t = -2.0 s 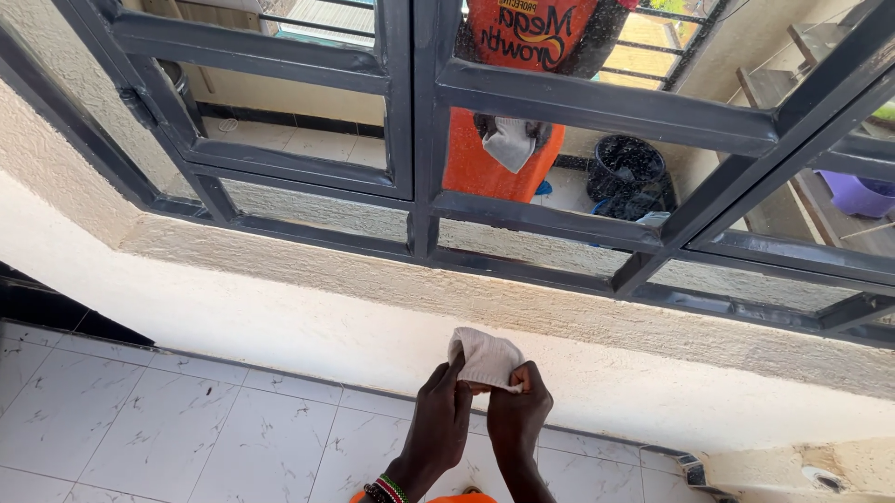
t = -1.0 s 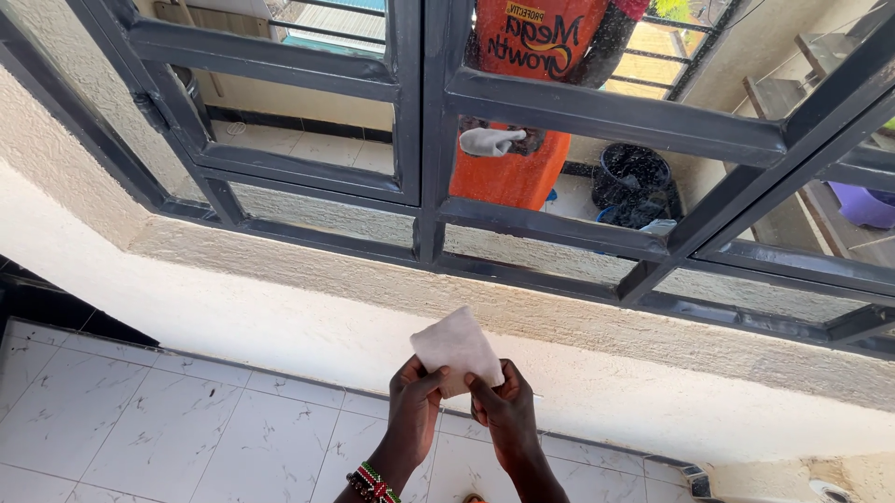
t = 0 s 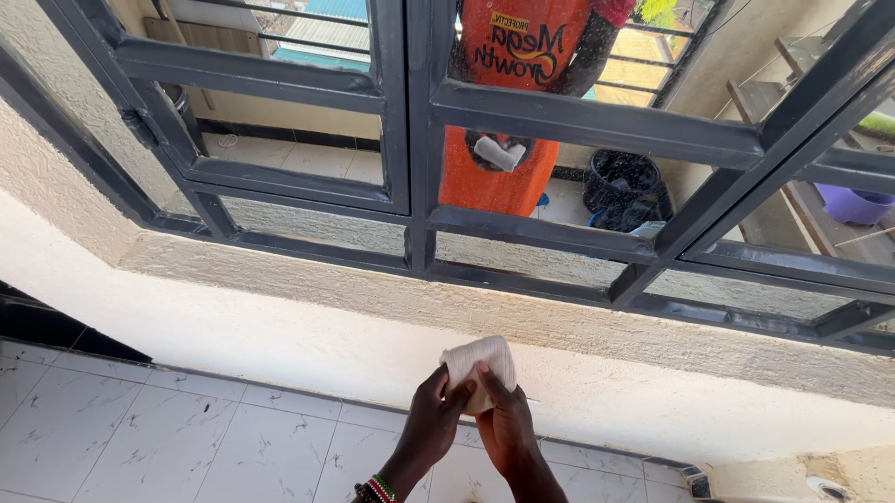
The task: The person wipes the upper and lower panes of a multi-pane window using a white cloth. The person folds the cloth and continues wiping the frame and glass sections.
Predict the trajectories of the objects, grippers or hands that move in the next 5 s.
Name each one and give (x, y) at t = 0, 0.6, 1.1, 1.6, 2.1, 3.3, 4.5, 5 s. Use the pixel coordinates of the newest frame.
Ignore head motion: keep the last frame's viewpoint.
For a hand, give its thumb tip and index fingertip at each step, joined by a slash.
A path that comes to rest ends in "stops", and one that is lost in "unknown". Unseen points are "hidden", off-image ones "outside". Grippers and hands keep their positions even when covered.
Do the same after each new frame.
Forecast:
white cloth: (480, 367) (467, 378) (476, 388) (475, 385) (492, 362) outside outside outside
left hand: (473, 382)/(473, 387) (457, 372)/(456, 375) (468, 376)/(476, 389) (484, 402)/(479, 387) (490, 403)/(479, 364) (556, 132)/outside outside outside
right hand: (479, 367)/(471, 365) (484, 365)/(475, 356) (496, 357)/(494, 376) (511, 357)/(500, 381) (492, 369)/(483, 349) outside outside outside

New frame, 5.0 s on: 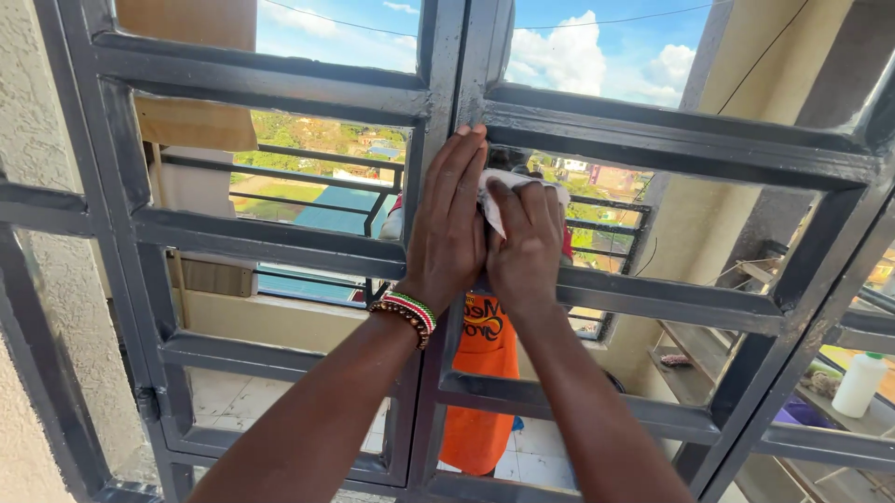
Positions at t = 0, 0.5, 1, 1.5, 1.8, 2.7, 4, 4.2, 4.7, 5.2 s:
white cloth: (512, 196) (570, 202) (558, 187) (544, 184) (529, 227) (517, 207) (528, 223) (531, 242) (533, 194) (545, 182)
left hand: (476, 194)/(489, 142) (477, 199)/(502, 158) (470, 199)/(503, 161) (475, 215)/(498, 166) (488, 227)/(500, 164) (480, 228)/(506, 162) (477, 229)/(505, 161) (478, 227)/(505, 159) (476, 226)/(502, 158) (472, 227)/(495, 158)
right hand: (499, 225)/(493, 184) (569, 235)/(570, 192) (551, 210)/(561, 167) (548, 218)/(532, 174) (521, 261)/(505, 219) (518, 240)/(497, 223) (536, 245)/(511, 223) (505, 286)/(493, 264) (533, 219)/(522, 181) (552, 201)/(535, 173)

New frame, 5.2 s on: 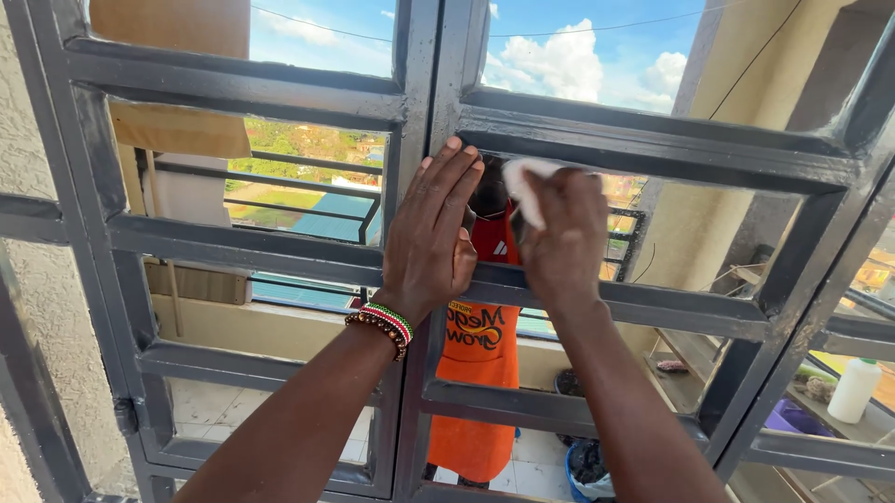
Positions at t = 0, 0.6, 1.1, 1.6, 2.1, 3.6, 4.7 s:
white cloth: (534, 186) (527, 185) (502, 186) (499, 188) (496, 202) (523, 240) (547, 253)
left hand: (462, 230)/(484, 163) (460, 226)/(482, 164) (461, 231)/(483, 166) (463, 233)/(483, 169) (457, 230)/(481, 168) (464, 229)/(485, 172) (474, 241)/(494, 185)
right hand: (541, 204)/(525, 178) (537, 202)/(521, 174) (500, 206)/(482, 178) (490, 208)/(479, 185) (481, 240)/(466, 196) (530, 270)/(500, 262) (551, 286)/(527, 269)

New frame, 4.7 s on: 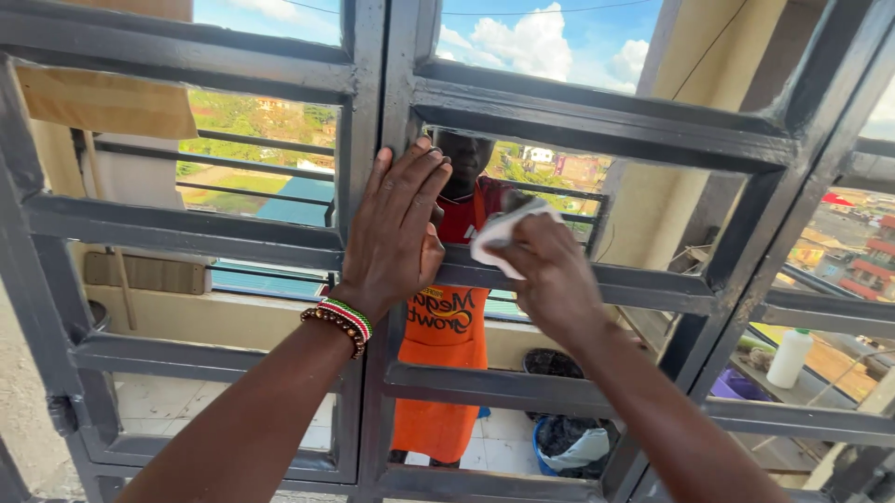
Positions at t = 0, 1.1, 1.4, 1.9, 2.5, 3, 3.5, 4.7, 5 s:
white cloth: (506, 235) (485, 228) (476, 222) (478, 199) (510, 190) (601, 183) (581, 193) (515, 187) (528, 217)
right hand: (509, 268)/(486, 251) (479, 252)/(461, 238) (458, 247)/(453, 235) (466, 216)/(465, 197) (509, 203)/(503, 179) (594, 198)/(603, 171) (574, 206)/(568, 177) (515, 194)/(497, 175) (522, 242)/(509, 231)

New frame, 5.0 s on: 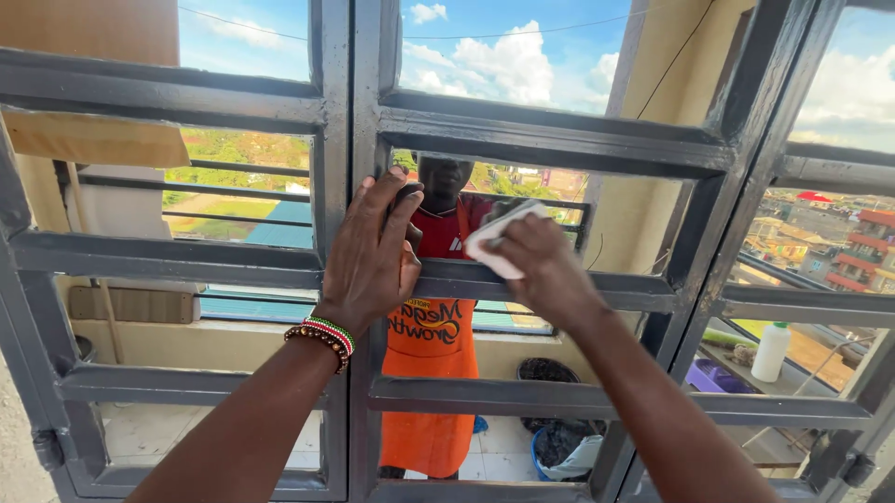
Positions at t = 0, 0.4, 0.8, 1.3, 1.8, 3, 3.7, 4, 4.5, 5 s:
white cloth: (501, 236) (564, 235) (524, 252) (525, 270) (562, 272) (532, 227) (458, 224) (468, 218) (564, 215) (538, 227)
left hand: (406, 240)/(422, 190) (407, 243)/(419, 196) (412, 239)/(420, 193) (478, 239)/(485, 190) (452, 233)/(466, 199) (422, 228)/(438, 210) (419, 228)/(441, 194) (420, 230)/(441, 185) (418, 238)/(446, 188) (468, 238)/(496, 192)
right hand: (497, 260)/(485, 250) (549, 247)/(547, 233) (511, 259)/(504, 256) (516, 294)/(508, 278) (551, 274)/(549, 273) (531, 238)/(522, 219) (465, 245)/(440, 219) (471, 241)/(458, 213) (562, 223)/(560, 195) (535, 249)/(526, 221)

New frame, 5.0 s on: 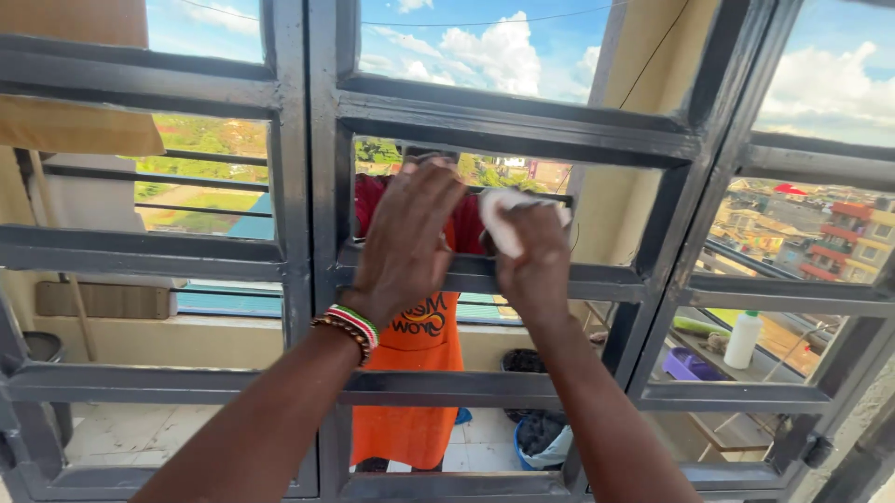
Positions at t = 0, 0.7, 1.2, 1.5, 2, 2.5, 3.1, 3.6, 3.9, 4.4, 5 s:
white cloth: (512, 217) (531, 251) (627, 215) (636, 194) (606, 187) (632, 181) (600, 208) (587, 221) (590, 232) (508, 192) (505, 182)
left hand: (441, 227)/(467, 181) (497, 232)/(526, 178) (503, 227)/(529, 177) (531, 232)/(562, 183) (533, 230)/(564, 179) (534, 238)/(572, 194) (605, 242)/(604, 220) (605, 244)/(610, 228) (595, 248)/(609, 225) (526, 218)/(531, 195) (515, 202)/(522, 187)
right hand: (509, 239)/(500, 211) (524, 273)/(498, 251) (632, 238)/(631, 208) (633, 207)/(641, 191) (595, 221)/(612, 175) (604, 203)/(640, 169) (674, 170)/(642, 156) (676, 130)/(660, 108) (672, 127)/(660, 100) (651, 134)/(645, 108) (635, 134)/(638, 109)

